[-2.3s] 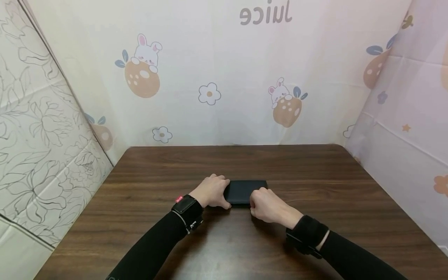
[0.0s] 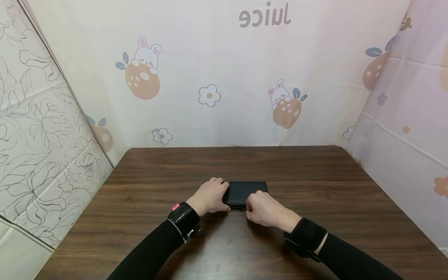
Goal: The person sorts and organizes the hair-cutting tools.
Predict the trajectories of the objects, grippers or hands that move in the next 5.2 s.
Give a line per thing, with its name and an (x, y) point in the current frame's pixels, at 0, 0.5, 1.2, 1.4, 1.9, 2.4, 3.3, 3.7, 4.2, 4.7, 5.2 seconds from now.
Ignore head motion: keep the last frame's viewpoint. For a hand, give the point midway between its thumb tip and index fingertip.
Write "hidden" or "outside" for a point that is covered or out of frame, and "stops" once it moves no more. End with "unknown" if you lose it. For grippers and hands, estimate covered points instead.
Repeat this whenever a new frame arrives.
left hand: (236, 199) (240, 208) (248, 212) (248, 213) (245, 215) (244, 213) (243, 213) (242, 211) (241, 212) (238, 213) (235, 213)
right hand: (255, 216) (255, 215) (253, 216) (252, 216) (258, 204) (256, 197) stops

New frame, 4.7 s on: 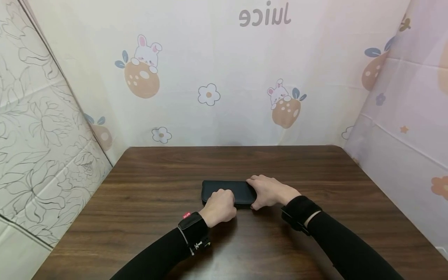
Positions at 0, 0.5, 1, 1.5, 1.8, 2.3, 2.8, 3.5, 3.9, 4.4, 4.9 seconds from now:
left hand: (238, 212) (235, 212) (232, 211) (232, 211) (232, 212) (233, 212) (231, 212) (231, 212) (228, 211) (224, 211) (218, 210)

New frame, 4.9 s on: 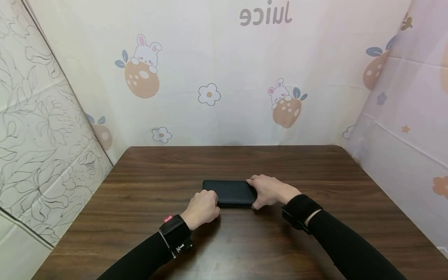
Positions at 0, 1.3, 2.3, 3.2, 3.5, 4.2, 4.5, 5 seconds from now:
left hand: (219, 210) (214, 209) (210, 207) stops

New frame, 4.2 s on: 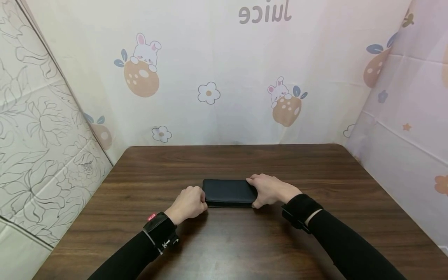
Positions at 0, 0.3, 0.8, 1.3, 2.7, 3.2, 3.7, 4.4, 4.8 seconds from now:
left hand: (208, 208) (209, 209) (209, 209) (206, 207) (203, 201) (203, 200) (202, 199) (202, 197) (201, 195)

